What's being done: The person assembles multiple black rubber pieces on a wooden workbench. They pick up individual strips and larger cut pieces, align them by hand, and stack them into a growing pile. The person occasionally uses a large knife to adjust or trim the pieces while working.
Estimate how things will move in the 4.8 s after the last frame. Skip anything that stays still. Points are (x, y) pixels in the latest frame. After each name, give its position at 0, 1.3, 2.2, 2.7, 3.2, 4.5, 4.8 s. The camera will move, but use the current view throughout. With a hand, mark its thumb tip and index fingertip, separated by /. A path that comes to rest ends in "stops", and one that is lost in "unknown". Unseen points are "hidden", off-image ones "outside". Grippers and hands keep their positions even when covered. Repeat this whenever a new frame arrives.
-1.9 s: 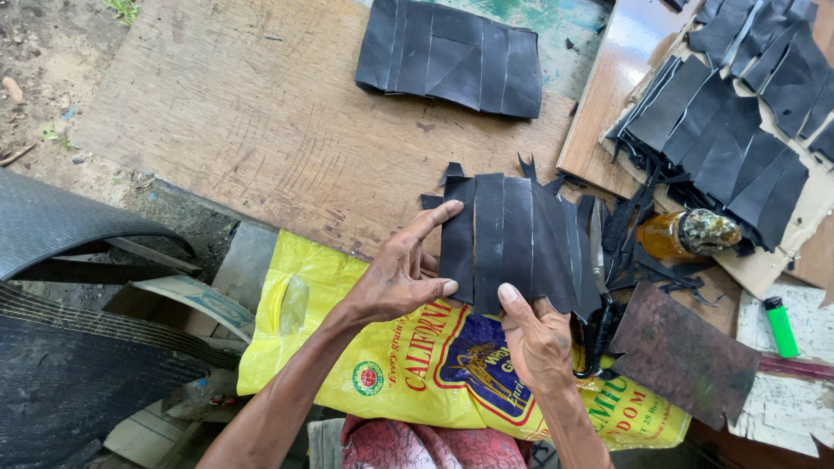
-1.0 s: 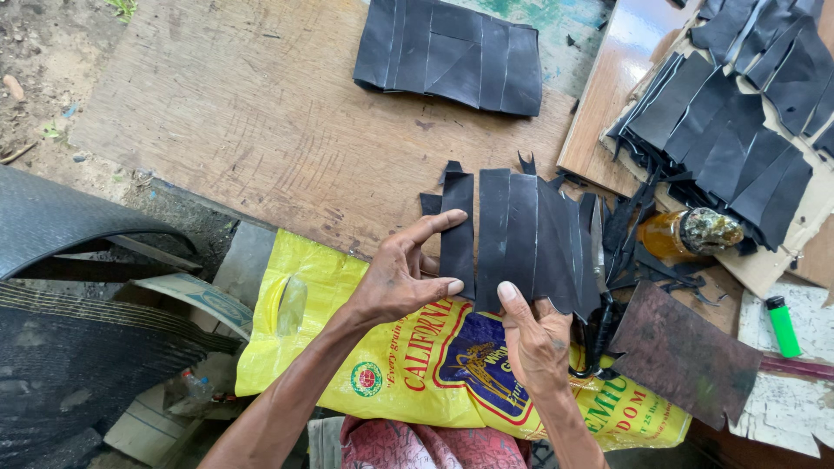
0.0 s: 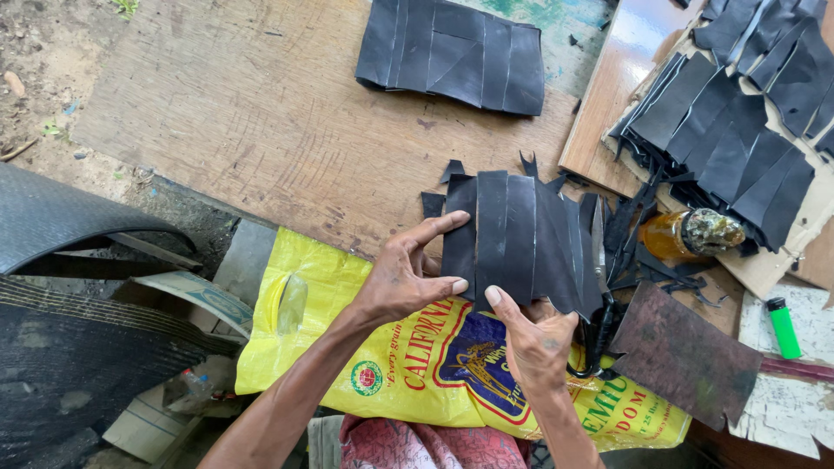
narrow black rubber strip: (460, 237) (457, 240) (442, 241) (447, 240) (448, 239) (432, 220) (446, 225)
black patchwork rubber sheet: (536, 242) (535, 241) (525, 240) (528, 241) (529, 241) (513, 233) (520, 253)
left hand: (463, 286)/(466, 215) (466, 285)/(459, 216) (455, 274)/(443, 219) (455, 275)/(448, 217) (454, 273)/(449, 218) (446, 245)/(438, 197) (453, 262)/(451, 209)
right hand: (490, 298)/(496, 289) (494, 290)/(497, 299) (482, 274)/(518, 242) (483, 273)/(517, 242) (480, 275)/(511, 245) (454, 358)/(451, 347) (481, 234)/(494, 179)

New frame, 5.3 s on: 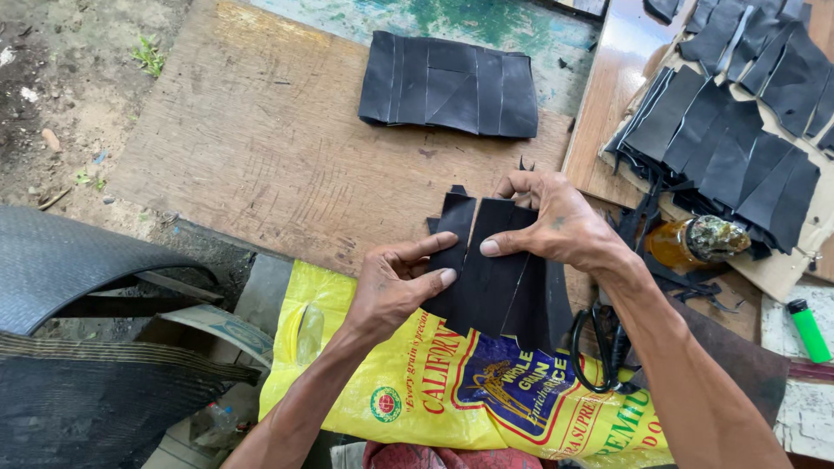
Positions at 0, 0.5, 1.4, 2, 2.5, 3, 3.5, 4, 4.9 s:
left hand: (451, 277)/(455, 238) (453, 277)/(449, 236) (453, 272)/(453, 238) (459, 267)/(457, 235) (462, 272)/(462, 228) (456, 260)/(459, 228) (457, 263)/(459, 226) (454, 268)/(459, 223) (454, 250)/(455, 218)

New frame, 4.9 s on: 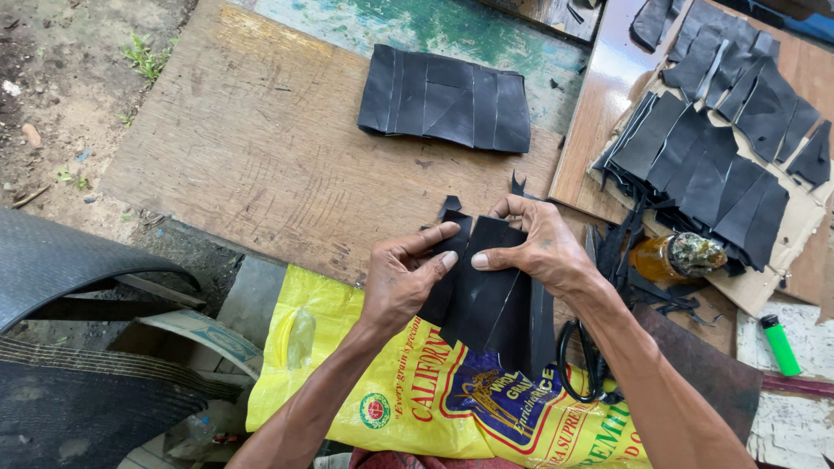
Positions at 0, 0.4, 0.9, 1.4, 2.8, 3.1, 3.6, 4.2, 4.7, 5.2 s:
narrow black rubber strip: (444, 271) (457, 278) (454, 287) (451, 290) (439, 299) (436, 306) (440, 205) (456, 232) (450, 229) (446, 222)
black patchwork rubber sheet: (500, 294) (506, 296) (505, 302) (502, 305) (494, 311) (490, 318) (494, 237) (521, 266) (519, 266) (509, 260)
left hand: (453, 259)/(454, 228) (467, 265)/(459, 230) (457, 265)/(454, 231) (457, 268)/(455, 234) (450, 248)/(446, 235) (458, 250)/(441, 252) (418, 214)/(413, 184) (425, 253)/(432, 221) (421, 255)/(434, 226) (418, 247)/(425, 217)
right hand: (476, 264)/(487, 228) (484, 254)/(492, 222) (480, 260)/(487, 227) (480, 263)/(486, 231) (472, 251)/(480, 227) (465, 255)/(473, 232) (502, 240)/(511, 213) (460, 252)/(466, 217) (442, 259)/(460, 218) (433, 294)/(440, 255)

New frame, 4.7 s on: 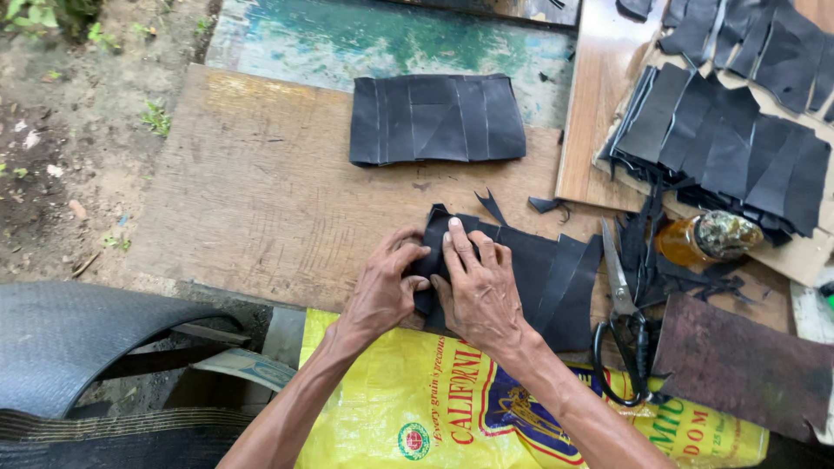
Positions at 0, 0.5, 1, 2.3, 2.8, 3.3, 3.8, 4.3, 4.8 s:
narrow black rubber strip: (429, 258) (428, 250) (455, 263) (455, 263) (436, 254) (409, 248) hidden hidden hidden
black patchwork rubber sheet: (519, 276) (508, 272) (514, 279) (514, 279) (514, 271) (503, 222) stops
reddish-brown rectangular template: (743, 365) (743, 365) (743, 365) (743, 365) (758, 323) (638, 307) (489, 288) (469, 280) (465, 278)
left hand: (421, 281)/(427, 251) (418, 272)/(419, 242) (452, 259)/(461, 216) (377, 266)/(381, 247) (415, 294)/(400, 259) (422, 309)/(432, 298) (396, 277)/(392, 282) (384, 268)/(378, 285) (380, 266)/(370, 289)
right hand: (441, 282)/(450, 238) (437, 318)/(437, 278) (602, 328)/(601, 312) (737, 346)/(772, 325) (771, 352)/(792, 342) (774, 365)/(793, 345) (552, 313)/(551, 295) (534, 298)/(545, 279) (533, 294)/(544, 274)

